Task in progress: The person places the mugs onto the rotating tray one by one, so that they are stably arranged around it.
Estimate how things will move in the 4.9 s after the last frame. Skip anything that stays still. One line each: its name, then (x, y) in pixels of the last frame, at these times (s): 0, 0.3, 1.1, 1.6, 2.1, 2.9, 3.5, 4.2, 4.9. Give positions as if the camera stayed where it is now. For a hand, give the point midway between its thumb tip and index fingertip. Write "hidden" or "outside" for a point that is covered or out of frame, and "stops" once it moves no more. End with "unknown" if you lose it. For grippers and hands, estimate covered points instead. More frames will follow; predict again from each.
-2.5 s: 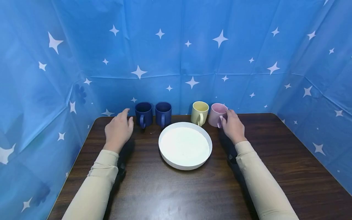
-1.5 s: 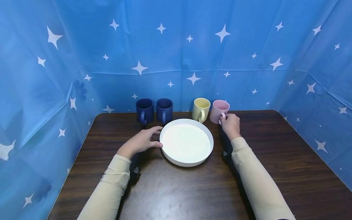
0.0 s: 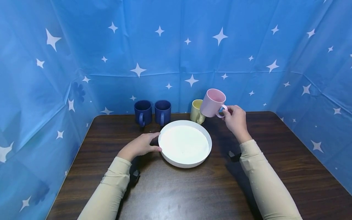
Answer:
pink mug: (213, 103) (203, 106) (190, 116) (186, 121) (183, 123) stops
right hand: (216, 109) (209, 111) (197, 117) (193, 120) (192, 122) (191, 122) (192, 122) (197, 117) (194, 117)

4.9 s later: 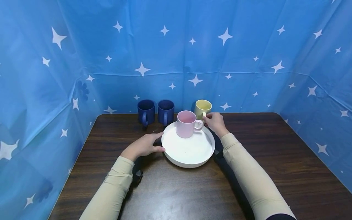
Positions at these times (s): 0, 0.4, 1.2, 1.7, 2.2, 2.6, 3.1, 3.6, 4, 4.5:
yellow mug: (202, 111) (203, 111) (204, 112) (209, 109) (217, 109) (217, 112) (214, 116) (211, 121) (208, 127) (205, 130)
right hand: (197, 117) (197, 117) (199, 119) (205, 116) (211, 116) (213, 119) (211, 125) (209, 131) (206, 136) (203, 138)

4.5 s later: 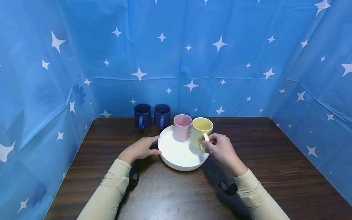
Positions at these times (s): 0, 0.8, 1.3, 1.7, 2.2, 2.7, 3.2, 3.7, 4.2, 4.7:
yellow mug: (201, 133) (199, 137) stops
right hand: (199, 141) (197, 143) (195, 147) (194, 148) (193, 147) (193, 146) (194, 145) (203, 138) (201, 142) (200, 142)

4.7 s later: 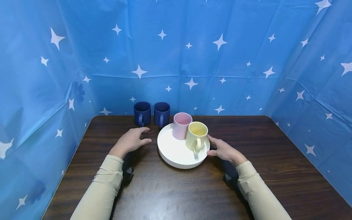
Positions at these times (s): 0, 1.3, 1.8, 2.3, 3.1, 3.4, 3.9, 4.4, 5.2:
dark blue mug: (142, 114) (143, 113) (143, 113) (140, 114) (140, 112) (143, 115) (153, 122) (163, 129) (176, 141)
left hand: (148, 132) (141, 122) (141, 122) (138, 121) (134, 120) (136, 123) (142, 129) (150, 136) (160, 145)

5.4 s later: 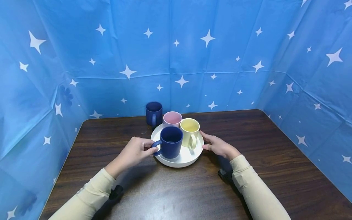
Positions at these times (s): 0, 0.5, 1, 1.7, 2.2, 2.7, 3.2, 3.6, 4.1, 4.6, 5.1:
dark blue mug: (171, 142) (180, 146) (183, 147) (183, 148) (183, 148) (183, 148) (185, 147) (188, 144) stops
left hand: (155, 147) (163, 150) (164, 151) (164, 152) (164, 153) (164, 152) (166, 153) (164, 144) (153, 140) (151, 145) (152, 149)

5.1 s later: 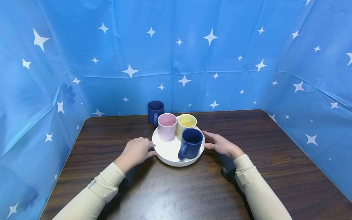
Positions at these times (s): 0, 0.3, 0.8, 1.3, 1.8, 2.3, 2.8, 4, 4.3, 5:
left hand: (154, 148) (155, 152) (156, 157) (158, 161) (152, 150) (148, 142) (151, 142) (151, 146) (151, 147) (144, 128)

